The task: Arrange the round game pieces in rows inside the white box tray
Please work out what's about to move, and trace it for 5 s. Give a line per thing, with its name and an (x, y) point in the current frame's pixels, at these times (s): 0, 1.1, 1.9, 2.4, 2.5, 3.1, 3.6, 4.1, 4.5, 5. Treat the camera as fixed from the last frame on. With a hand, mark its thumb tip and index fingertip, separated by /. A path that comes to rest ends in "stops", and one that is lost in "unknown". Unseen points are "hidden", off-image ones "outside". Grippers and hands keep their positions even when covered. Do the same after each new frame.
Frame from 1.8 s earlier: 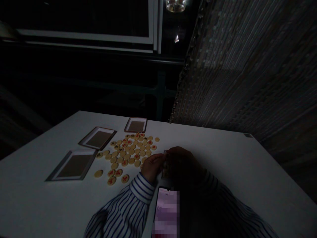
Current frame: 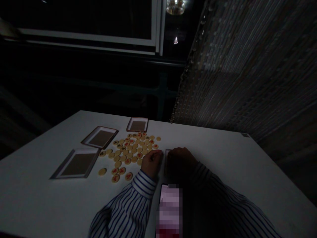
round wooden piece with red character: hidden hidden hidden (140, 133) (148, 131) (154, 134) (159, 138) (156, 137) (153, 139) (150, 140)
left hand: (161, 153)/(162, 153) (159, 152)/(160, 152) (126, 142)/(128, 141) (127, 142)/(128, 141) (127, 143)/(129, 142) (133, 145)/(134, 144) (137, 145)/(139, 143) (147, 143)/(149, 140) (149, 141)/(150, 139) (149, 140)/(148, 140)
right hand: (170, 158)/(172, 159) (171, 157)/(172, 156) (139, 137)/(139, 137) (142, 135)/(143, 134) (147, 133)/(148, 132) (154, 133)/(154, 134) (158, 140)/(158, 138) (156, 138)/(156, 139) (153, 137)/(153, 140) (151, 139)/(149, 139)

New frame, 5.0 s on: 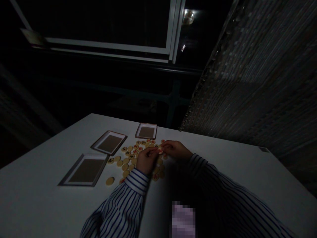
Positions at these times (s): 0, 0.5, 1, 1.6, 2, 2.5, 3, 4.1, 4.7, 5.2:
round wooden piece with red character: (160, 150) (160, 151) (169, 147) (170, 149) (170, 149) hidden hidden (169, 150) stops
round wooden piece with red character: hidden hidden hidden hidden (162, 175) (161, 172) (158, 163) (167, 163) (169, 169) hidden
left hand: (160, 150)/(158, 149) (158, 151)/(158, 150) (159, 170)/(160, 164) (162, 178)/(161, 173) (163, 179)/(161, 174) (163, 176)/(161, 169) (160, 168)/(159, 163) (154, 170)/(153, 166) (153, 172)/(153, 168) (151, 171)/(152, 166)
right hand: (162, 149)/(160, 149) (161, 153)/(158, 149) (168, 149)/(167, 147) (169, 150)/(168, 147) (169, 150)/(169, 145) (170, 150)/(168, 145) (167, 161)/(162, 156) (168, 166)/(166, 160) (169, 169)/(170, 166) (162, 172)/(162, 165)

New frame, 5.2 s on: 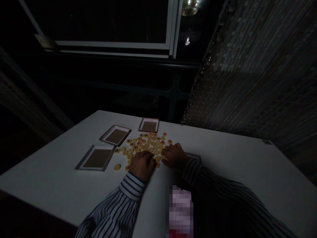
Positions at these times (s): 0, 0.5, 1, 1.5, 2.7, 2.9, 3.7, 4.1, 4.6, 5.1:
round wooden piece with black character: hidden hidden hidden hidden hidden hidden (158, 155) (158, 154) (155, 149) (155, 151)
left hand: (153, 159)/(154, 155) (156, 159)/(156, 154) (161, 158)/(159, 151) (162, 159)/(162, 155) (158, 159)/(158, 155) (159, 159)/(158, 157) (160, 158)/(157, 159) (161, 156)/(160, 154) (154, 149)/(155, 148) (153, 149)/(155, 150)
right hand: (163, 160)/(164, 155) (163, 156)/(162, 154) (163, 155)/(162, 153) (165, 152)/(165, 151) (167, 152)/(166, 152) (167, 153)/(166, 152) (168, 152)/(168, 152) (170, 149)/(168, 149) (164, 151)/(161, 147) (156, 155)/(154, 148)

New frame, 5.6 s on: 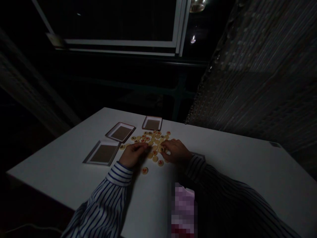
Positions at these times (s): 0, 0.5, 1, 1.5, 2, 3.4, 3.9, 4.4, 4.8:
left hand: (148, 146)/(149, 145) (150, 156)/(151, 153) (153, 163)/(157, 155) (154, 163)/(158, 156) (157, 156)/(157, 152) (135, 143)/(136, 144) (135, 144)/(136, 143) (146, 138)/(147, 137) (148, 131)/(149, 129)
right hand: (162, 152)/(161, 146) (163, 156)/(163, 153) (162, 158)/(164, 155) (163, 157)/(163, 152) (165, 149)/(163, 147) (154, 162)/(155, 156) (152, 168)/(156, 161) (167, 144)/(166, 143) (161, 136)/(159, 135)

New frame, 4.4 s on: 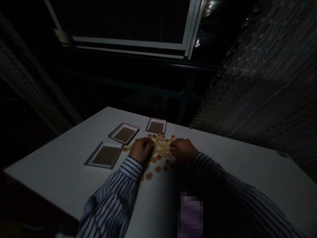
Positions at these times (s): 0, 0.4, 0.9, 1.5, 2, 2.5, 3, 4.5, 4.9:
round wooden piece with black character: hidden hidden hidden (157, 137) (160, 135) (160, 136) (162, 138) (192, 161) (192, 162)
left hand: (151, 142)/(152, 141) (153, 134)/(153, 132) (152, 136)/(154, 135) (156, 139)/(157, 134) (161, 138)/(160, 134) (160, 139)/(161, 134) (163, 141)/(163, 136) (192, 165)/(192, 159) (192, 167)/(192, 160)
right hand: (172, 149)/(171, 147) (166, 140)/(164, 139) (163, 142)/(161, 139) (161, 137)/(160, 137) (161, 134)/(160, 137) (164, 132)/(162, 136) (173, 133)/(170, 134) (201, 161)/(196, 159) (198, 164)/(193, 161)

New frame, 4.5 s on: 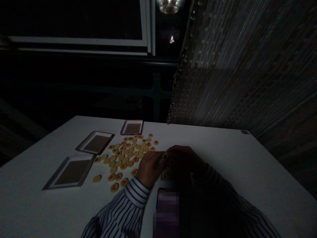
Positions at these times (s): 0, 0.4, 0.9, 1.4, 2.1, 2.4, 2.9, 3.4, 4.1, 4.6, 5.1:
left hand: (165, 160)/(165, 154) (165, 162)/(165, 155) (163, 159)/(164, 157) (163, 160)/(165, 159) (161, 157)/(161, 158) stops
right hand: (171, 155)/(167, 154) (169, 158)/(166, 156) (170, 159)/(165, 158) (170, 161)/(165, 159) (169, 160)/(164, 156) (168, 158)/(164, 155) (167, 158)/(163, 155) (167, 160)/(163, 157) (168, 156)/(164, 155) (168, 159)/(164, 156) (164, 161)/(162, 156)

